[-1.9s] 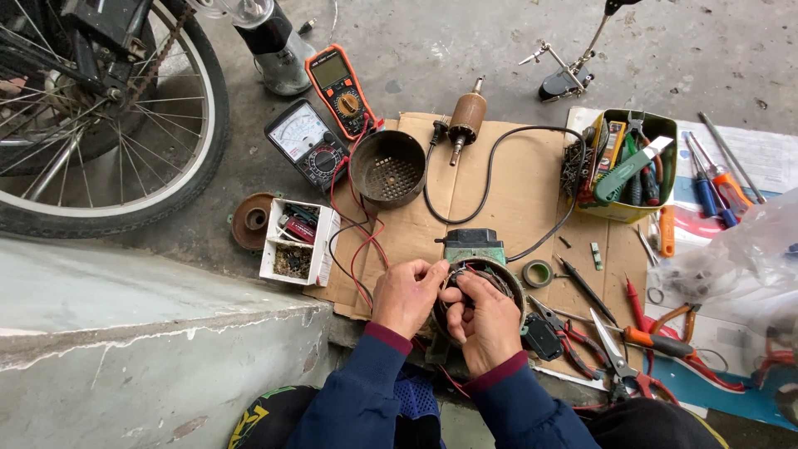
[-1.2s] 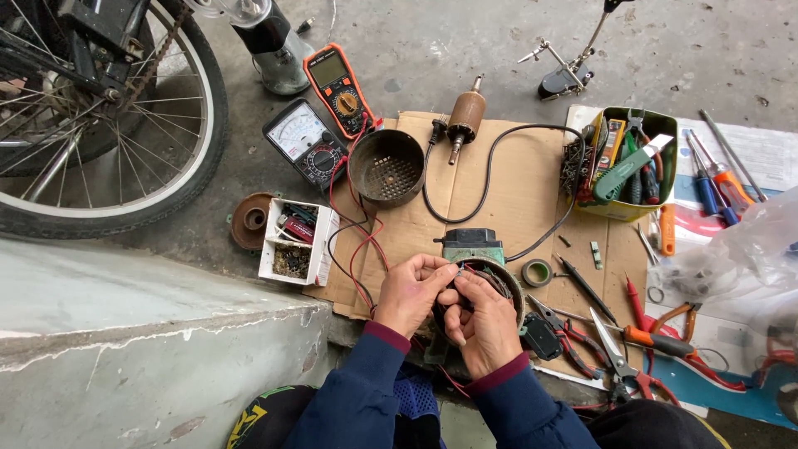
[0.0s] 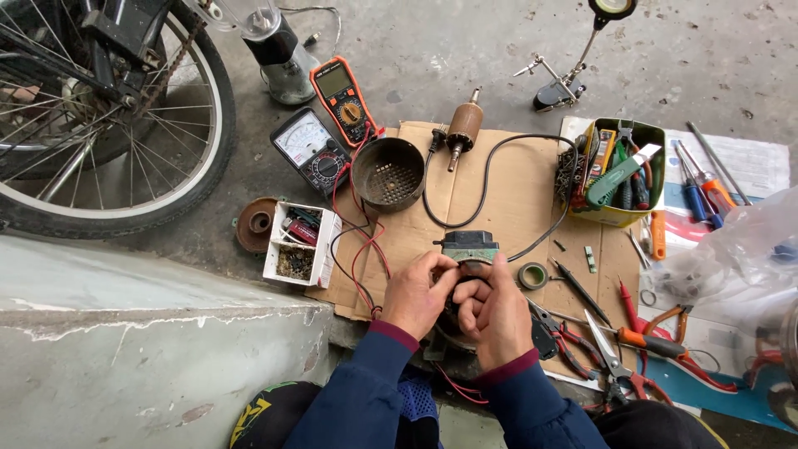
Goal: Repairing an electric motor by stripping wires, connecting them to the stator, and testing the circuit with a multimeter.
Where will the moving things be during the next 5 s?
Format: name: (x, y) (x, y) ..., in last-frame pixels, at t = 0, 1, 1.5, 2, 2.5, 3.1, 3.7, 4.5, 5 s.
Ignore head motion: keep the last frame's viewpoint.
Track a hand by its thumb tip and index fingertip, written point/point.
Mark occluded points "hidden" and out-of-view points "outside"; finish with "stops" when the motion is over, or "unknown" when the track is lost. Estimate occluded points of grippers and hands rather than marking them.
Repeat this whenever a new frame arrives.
left hand: (453, 272)/(453, 272) (442, 273)/(439, 270) (445, 278)/(447, 267) (445, 270)/(446, 273) (447, 266)/(447, 276) (446, 265)/(446, 274) (446, 263)/(433, 280) (453, 262)/(444, 282) (447, 267)/(449, 277)
right hand: (501, 252)/(464, 271) (459, 276)/(452, 277) (468, 277)/(452, 274) (470, 279)/(454, 272) (470, 282)/(459, 265) (445, 285)/(461, 269) (470, 287)/(462, 288) (465, 275)/(461, 279) (465, 274)/(474, 282)

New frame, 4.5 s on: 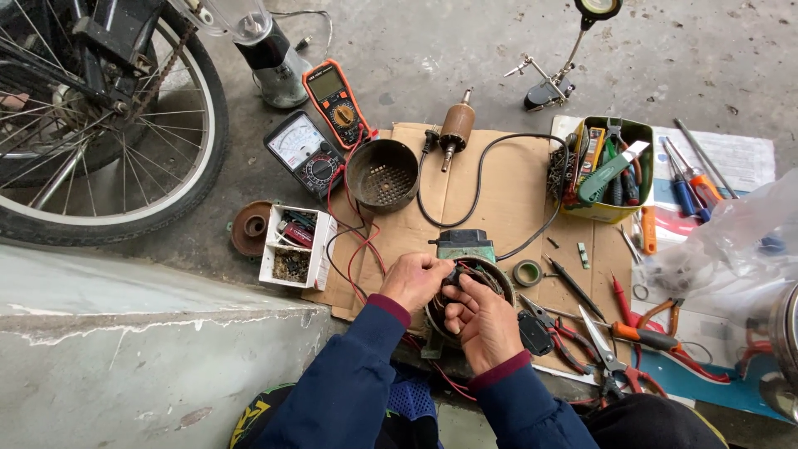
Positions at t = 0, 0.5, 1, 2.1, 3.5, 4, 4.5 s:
left hand: (450, 263)/(441, 283) (444, 268)/(446, 278) (439, 274)/(450, 271) (443, 270)/(445, 280) (441, 276)/(448, 265) (438, 271)/(442, 271) (438, 268)/(438, 267)
right hand: (461, 276)/(458, 280) (462, 274)/(471, 283) (471, 267)/(474, 272) (466, 287)/(462, 273) (476, 295)/(470, 276) (486, 298)/(475, 280) (463, 289)/(456, 281)

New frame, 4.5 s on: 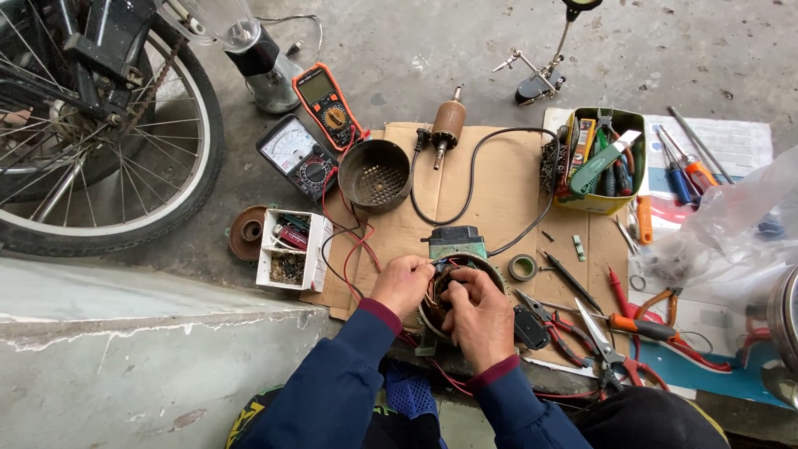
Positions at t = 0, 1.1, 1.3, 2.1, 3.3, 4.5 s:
right hand: (454, 286)/(448, 278) (452, 259)/(438, 275) (450, 272)/(449, 281) (455, 271)/(453, 278) (446, 281)/(437, 257) (456, 288)/(448, 276)

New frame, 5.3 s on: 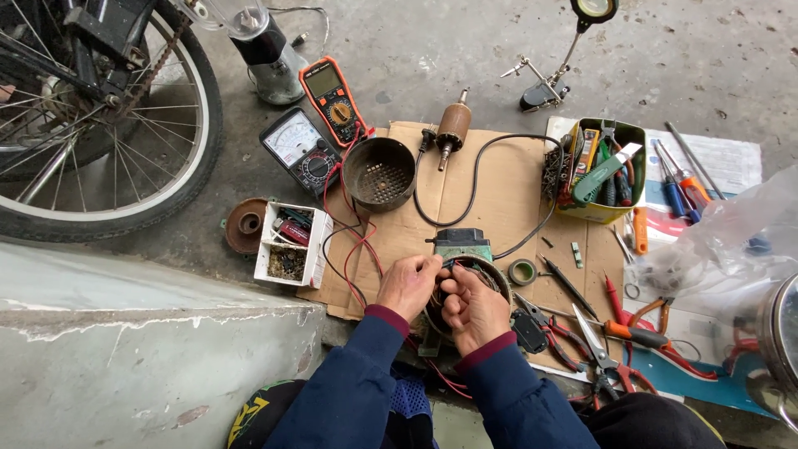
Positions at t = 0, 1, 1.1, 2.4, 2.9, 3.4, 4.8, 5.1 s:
left hand: (442, 260)/(445, 276) (419, 257)/(434, 269) (423, 265)/(433, 271) (439, 277)/(439, 272) (438, 275)/(439, 270) (438, 283)/(438, 270) (452, 263)/(446, 263) (445, 262)/(445, 258)
right hand: (455, 269)/(450, 270) (456, 283)/(451, 271) (456, 283)/(453, 269) (449, 280)/(439, 267) (456, 276)/(446, 261) (458, 268)/(456, 270) (475, 283)/(482, 268) (479, 273)/(482, 265)

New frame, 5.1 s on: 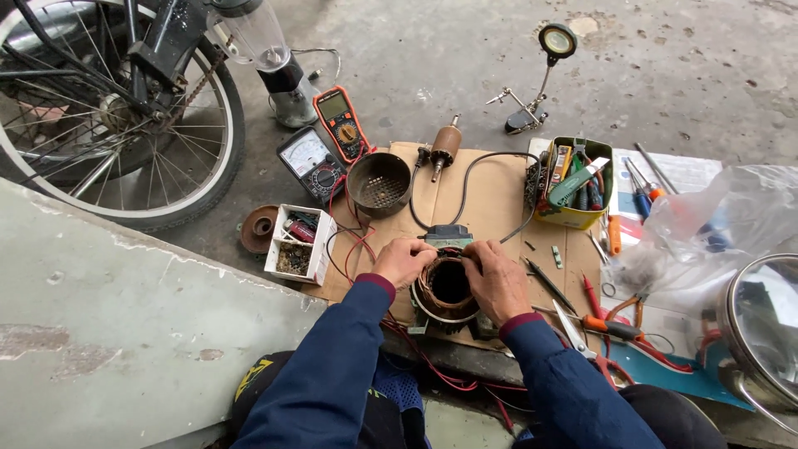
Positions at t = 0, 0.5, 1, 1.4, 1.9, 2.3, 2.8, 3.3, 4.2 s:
left hand: (435, 255)/(435, 253) (438, 268)/(433, 259) (434, 256)/(436, 254) (437, 248)/(430, 248) (418, 288)/(418, 271) (422, 288)/(422, 271) (420, 287)/(420, 278) (435, 266)/(436, 255) (433, 262)/(431, 260)
right hand: (463, 261)/(465, 253) (462, 262)/(465, 256) (462, 263)/(467, 256) (497, 272)/(498, 269) (478, 301)/(493, 278) stops

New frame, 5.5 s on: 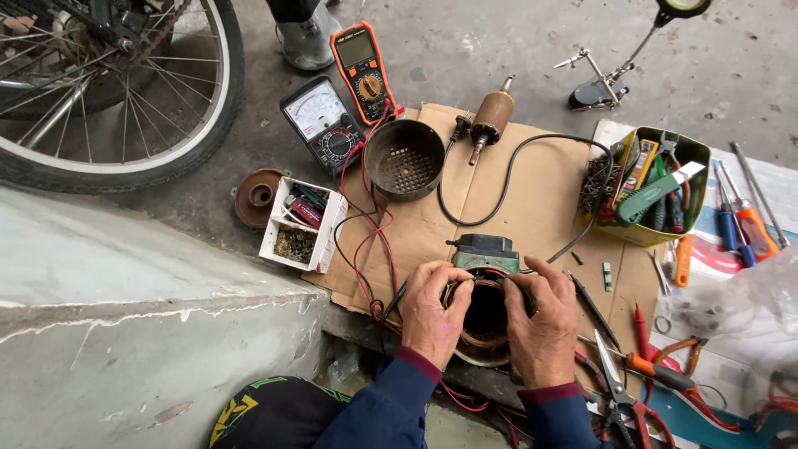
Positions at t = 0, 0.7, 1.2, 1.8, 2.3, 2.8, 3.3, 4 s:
stator lead wires with black taped splice: (486, 274) (488, 276) (499, 279) (508, 287) (507, 285) (507, 286) (500, 282) (496, 277)
left hand: (465, 285)/(467, 282) (469, 280)/(471, 275) (489, 285)/(490, 270) (498, 284)/(496, 276) (494, 282)/(499, 271) (500, 283)/(502, 281) (481, 275)/(489, 264) (482, 274)/(485, 272)
right hand: (509, 284)/(512, 281) (518, 290)/(515, 278) (527, 321)/(537, 317) (518, 310)/(524, 295) (520, 309)/(516, 294) (518, 310)/(515, 297) (520, 311)/(520, 299) (506, 293)/(506, 285)

